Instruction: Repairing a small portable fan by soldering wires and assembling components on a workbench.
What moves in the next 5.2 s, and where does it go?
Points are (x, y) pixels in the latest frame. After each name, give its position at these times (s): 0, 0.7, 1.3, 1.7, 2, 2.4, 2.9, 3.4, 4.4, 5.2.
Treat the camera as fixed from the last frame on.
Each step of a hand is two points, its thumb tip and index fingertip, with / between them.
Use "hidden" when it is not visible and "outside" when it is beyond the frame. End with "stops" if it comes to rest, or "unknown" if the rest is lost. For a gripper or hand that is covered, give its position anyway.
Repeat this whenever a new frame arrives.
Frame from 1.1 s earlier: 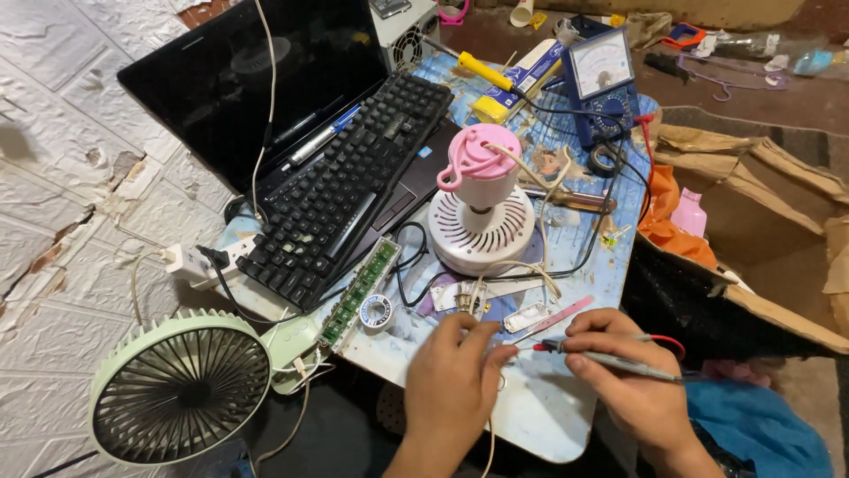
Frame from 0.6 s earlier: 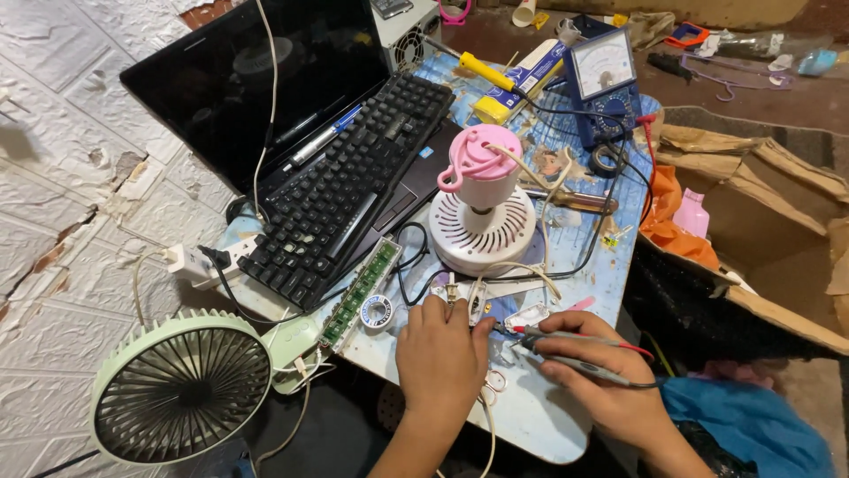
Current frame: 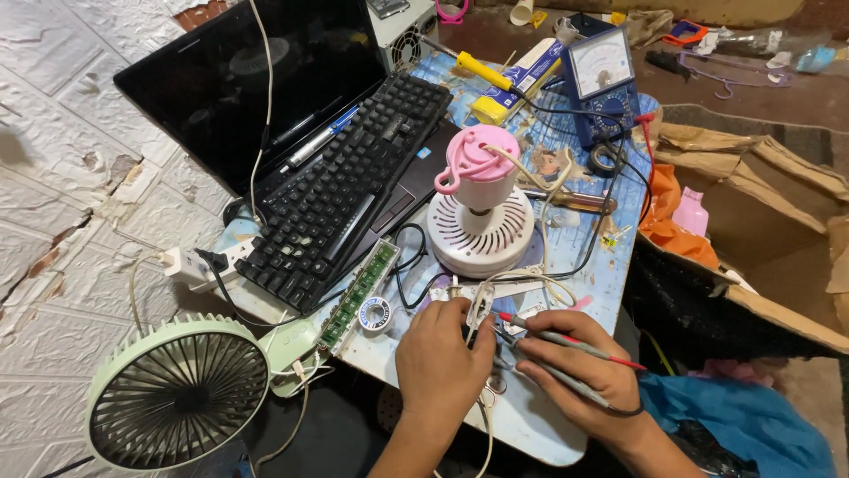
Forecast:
left hand: (488, 319)/(469, 307) (488, 327)/(474, 313) (488, 327)/(473, 326) (491, 330)/(481, 320) (492, 334)/(488, 317) (495, 335)/(492, 320) (494, 338)/(490, 314) (495, 338)/(499, 319) (494, 339)/(493, 313) (496, 335)/(492, 308)

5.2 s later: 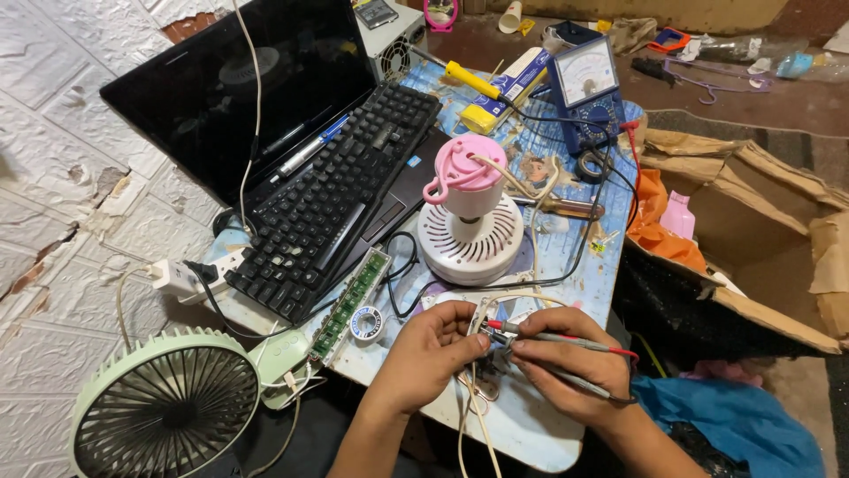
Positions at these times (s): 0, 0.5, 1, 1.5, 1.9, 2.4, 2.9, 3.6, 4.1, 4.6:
pair of red and black multimeter probes: (552, 352) (548, 353) (535, 359) (535, 357) (544, 360) (545, 357) (546, 357) (539, 357) (537, 357) (564, 347)
left hand: (487, 341)/(484, 314) (489, 337)/(483, 310) (482, 336)/(480, 307) (490, 336)/(489, 316) (491, 340)/(487, 314) (491, 339)/(489, 316) (484, 337)/(484, 318) (481, 341)/(479, 322) (478, 339)/(479, 323) (470, 335)/(473, 311)
right hand: (517, 359)/(514, 346) (514, 361)/(513, 345) (498, 364)/(498, 344) (504, 365)/(506, 345) (508, 362)/(510, 343) (509, 358)/(514, 341) (512, 351)/(517, 338) (503, 354)/(510, 339) (504, 356)/(511, 340) (538, 355)/(538, 338)

